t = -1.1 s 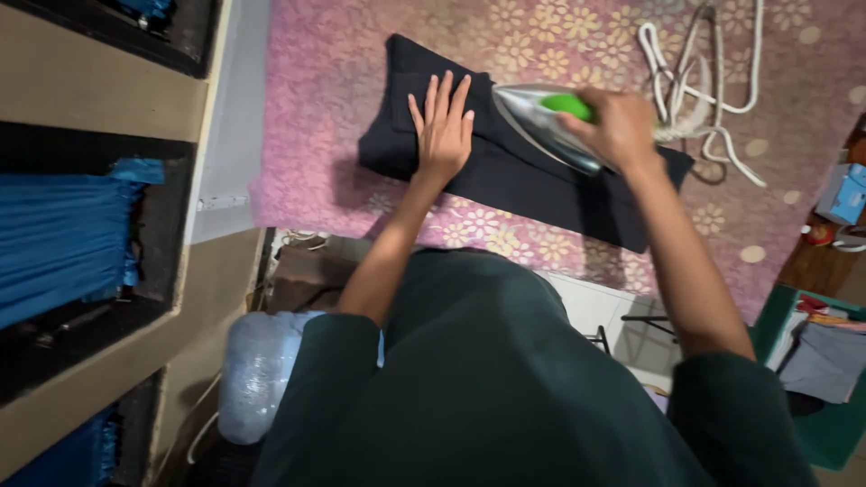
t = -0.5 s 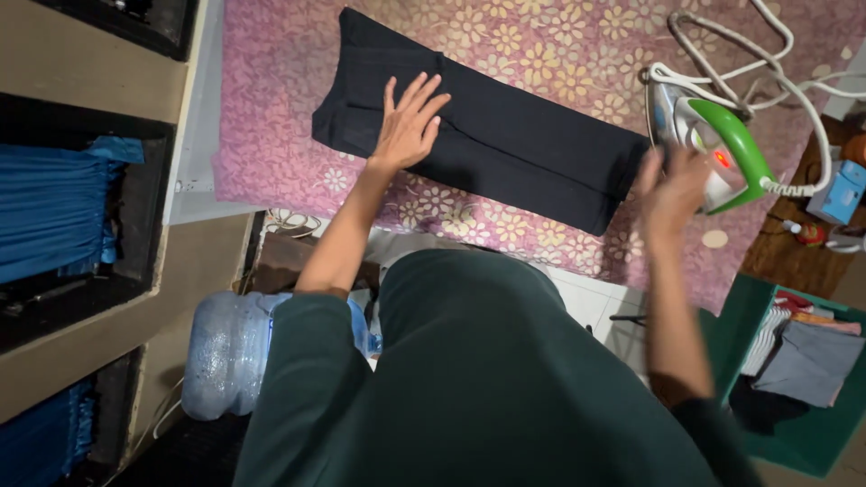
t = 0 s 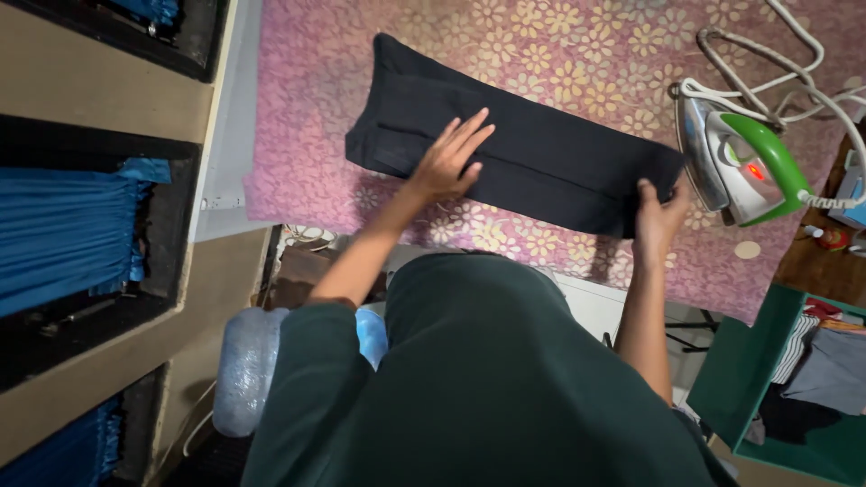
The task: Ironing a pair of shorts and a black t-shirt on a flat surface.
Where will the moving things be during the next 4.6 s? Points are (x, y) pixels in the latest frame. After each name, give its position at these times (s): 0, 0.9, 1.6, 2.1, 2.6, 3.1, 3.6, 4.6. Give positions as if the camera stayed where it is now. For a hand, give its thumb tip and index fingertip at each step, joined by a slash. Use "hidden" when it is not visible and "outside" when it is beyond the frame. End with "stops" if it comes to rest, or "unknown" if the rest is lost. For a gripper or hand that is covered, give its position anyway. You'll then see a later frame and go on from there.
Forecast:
black t-shirt: (511, 146) (420, 120) (370, 93) (380, 65) (495, 79) (492, 71) (492, 71) (571, 186)
green and white iron: (737, 162) (737, 162) (737, 162) (737, 162) (730, 154) (526, 135) (472, 93) (640, 87)
left hand: (480, 169)/(495, 132) (408, 116)/(402, 77) (390, 160)/(368, 138) (428, 115)/(399, 80) (438, 76)/(429, 59) (399, 77)/(397, 71) (374, 80)/(374, 75) (525, 180)/(535, 160)
right hand: (640, 181)/(658, 181) (474, 123)/(514, 94) (390, 112)/(399, 80) (416, 129)/(438, 107) (728, 141)/(774, 123) (531, 132)/(541, 113) (442, 95)/(462, 80) (550, 181)/(618, 153)

